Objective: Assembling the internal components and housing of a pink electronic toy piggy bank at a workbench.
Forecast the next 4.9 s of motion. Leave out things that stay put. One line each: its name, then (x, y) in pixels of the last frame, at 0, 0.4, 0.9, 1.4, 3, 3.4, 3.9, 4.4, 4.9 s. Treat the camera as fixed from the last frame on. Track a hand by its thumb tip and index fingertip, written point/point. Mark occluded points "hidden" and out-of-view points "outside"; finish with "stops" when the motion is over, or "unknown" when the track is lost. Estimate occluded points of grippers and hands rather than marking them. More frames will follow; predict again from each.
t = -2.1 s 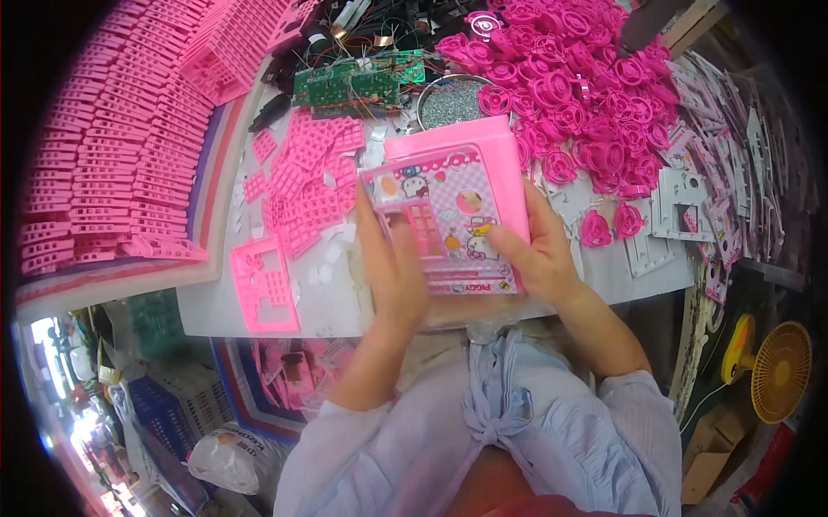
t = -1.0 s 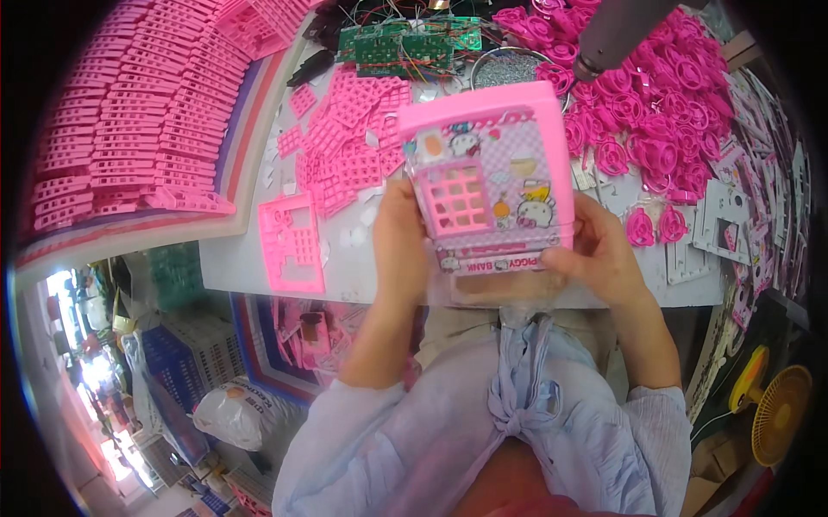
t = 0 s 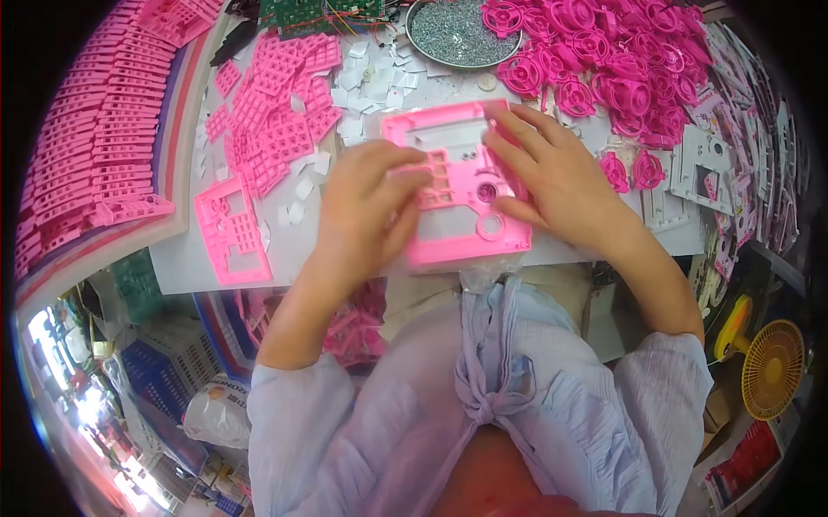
pink piggy bank front panel: (455, 184) (453, 182) (456, 178) (454, 180) (503, 197) (519, 205) (505, 199) (489, 189) (477, 192)
left hand: (406, 195)/(427, 171) (443, 228)/(464, 194) (443, 230)/(461, 194) (414, 225)/(434, 197) (521, 256)/(530, 243) (531, 262)/(542, 253) (521, 263)/(530, 252) (504, 258)/(515, 248) (497, 261)/(510, 247)
right hand: (499, 197)/(490, 134) (545, 171)/(547, 132) (606, 116)/(607, 115) (695, 222)/(699, 212) (725, 413)/(721, 410) (686, 417)/(686, 412) (695, 404)/(696, 400) (684, 387)/(681, 383) (692, 393)/(698, 382)

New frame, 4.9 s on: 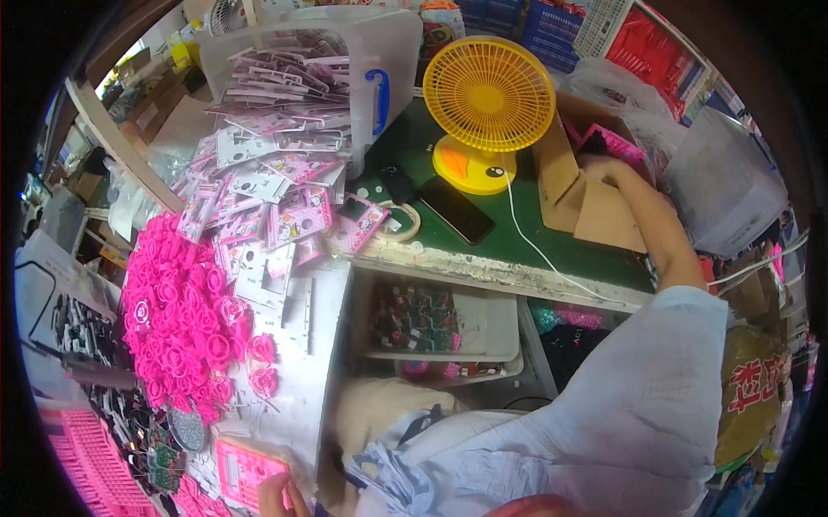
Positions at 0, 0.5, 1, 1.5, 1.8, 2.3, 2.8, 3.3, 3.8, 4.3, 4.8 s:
handful of white plastic discs: hidden hidden (250, 380) (228, 419) (226, 433) (221, 439) stops
single white plastic disc: hidden hidden hidden hidden hidden (279, 423) (275, 485) (252, 477) (264, 469) stops
left hand: (294, 480)/(287, 471) (282, 484)/(278, 478) (290, 476)/(282, 470) (286, 492)/(275, 487) (288, 493)/(276, 487) (289, 492)/(275, 488) (287, 486)/(297, 489) (274, 477)/(268, 476) (285, 481)/(277, 475) stops
right hand: (587, 184)/(577, 175) (619, 132)/(614, 118) (273, 386)/(257, 374) (253, 418)/(228, 415) (248, 415)/(222, 411) (294, 416)/(280, 415) (285, 477)/(273, 481) (258, 467)/(253, 465) (268, 453)/(259, 451) (273, 450)/(264, 447) (270, 453)/(257, 450)

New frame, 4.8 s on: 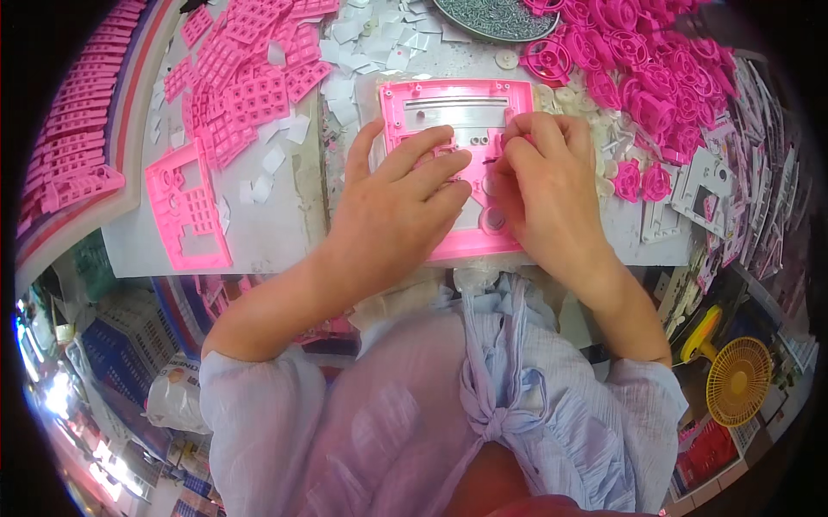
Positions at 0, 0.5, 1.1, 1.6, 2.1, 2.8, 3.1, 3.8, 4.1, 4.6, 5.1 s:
grey electric screwdriver: (718, 23) (717, 40) (714, 65) (747, 259) (703, 227) (771, 181) (757, 141) hidden hidden hidden hidden
pink keypad button sheet: hidden hidden hidden hidden hidden hidden (262, 88) (416, 200) (440, 203) (428, 168) hidden
left hand: (447, 208)/(459, 192) (471, 75)/(479, 58) (519, 46)/(509, 41) (508, 200)/(508, 191) (478, 219)/(483, 198) (345, 75)/(323, 62) (287, 66)/(280, 61) (372, 155)/(414, 163) (356, 193)/(374, 187) (294, 110)/(296, 104) outside
right hand: (503, 175)/(507, 153) (538, 162)/(569, 133) unknown

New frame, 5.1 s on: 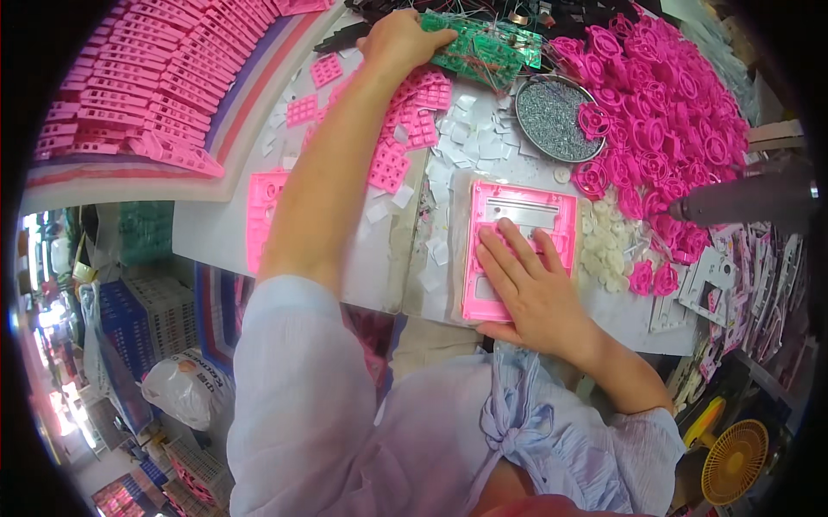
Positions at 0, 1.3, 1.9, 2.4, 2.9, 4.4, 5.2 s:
circuit board with wires: (446, 39) (438, 199) (440, 207) (442, 207) (431, 251) (504, 248) (502, 246)
left hand: (443, 31)/(420, 31) (438, 237)/(457, 217) (431, 243)/(454, 190) (427, 238)/(468, 198) (425, 278)/(438, 246) (457, 300)/(463, 284) (489, 309)/(498, 259)
right hand: (486, 328)/(485, 246) (583, 177)/(545, 174) (598, 212)/(567, 179) (492, 209)/(462, 229) (640, 348)/(624, 328) (505, 240)/(511, 220) (543, 287)/(535, 247)

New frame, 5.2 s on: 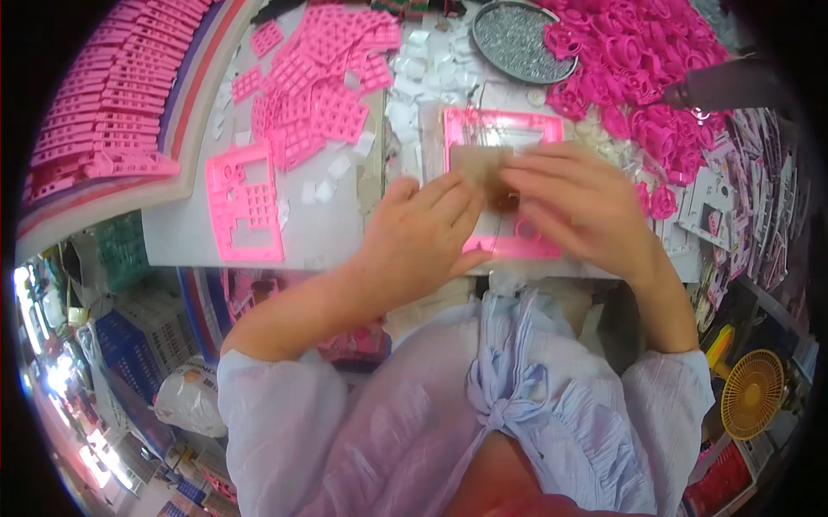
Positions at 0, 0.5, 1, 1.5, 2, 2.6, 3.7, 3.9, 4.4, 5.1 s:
grey electric screwdriver: (731, 85) (718, 62) (719, 98) (697, 192) (663, 140) (690, 180) (643, 211) (648, 231) (691, 199) (673, 235)
left hand: (479, 251)/(481, 194) (526, 57)/(520, 52) (539, 84)/(536, 75) (511, 199)/(507, 187) (484, 205)/(478, 201) (494, 195)/(491, 190) (524, 36)/(519, 37) (529, 33)/(522, 32) (536, 65)/(526, 60) (487, 242)/(464, 227)
right hand: (536, 217)/(520, 174) (684, 32)/(675, 14) (667, 73)/(649, 40) (651, 190)/(633, 141) (547, 140)/(555, 122) (633, 184)/(599, 130) (509, 219)/(523, 184) (492, 234)/(514, 195) (622, 216)/(598, 165) (577, 274)/(558, 204)

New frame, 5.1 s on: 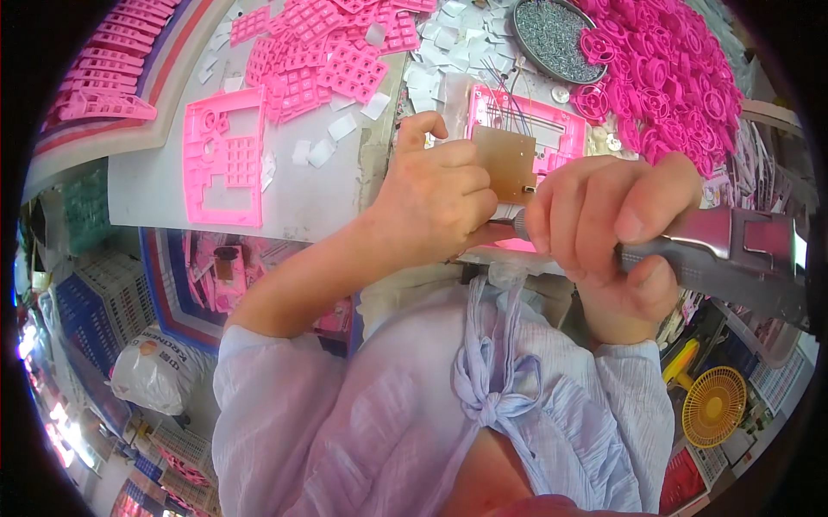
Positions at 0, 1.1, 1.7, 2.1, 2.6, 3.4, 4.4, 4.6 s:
grey electric screwdriver: (692, 256) (663, 122) (662, 106) (738, 141) (738, 141) (738, 141) hidden hidden
left hand: (495, 231)/(475, 212) (486, 245)/(475, 195) (455, 251)/(459, 212) (442, 202)/(453, 179) (483, 200)/(483, 192) (471, 194)/(474, 184) (476, 191)/(479, 181) (487, 197)/(492, 187)
right hand: (661, 288)/(640, 215) (551, 102)/(549, 89) (543, 134)/(539, 84) (508, 220)/(506, 213) (506, 192)/(514, 184) (511, 188)/(517, 181) (515, 187)/(523, 171) (512, 200)/(515, 183)

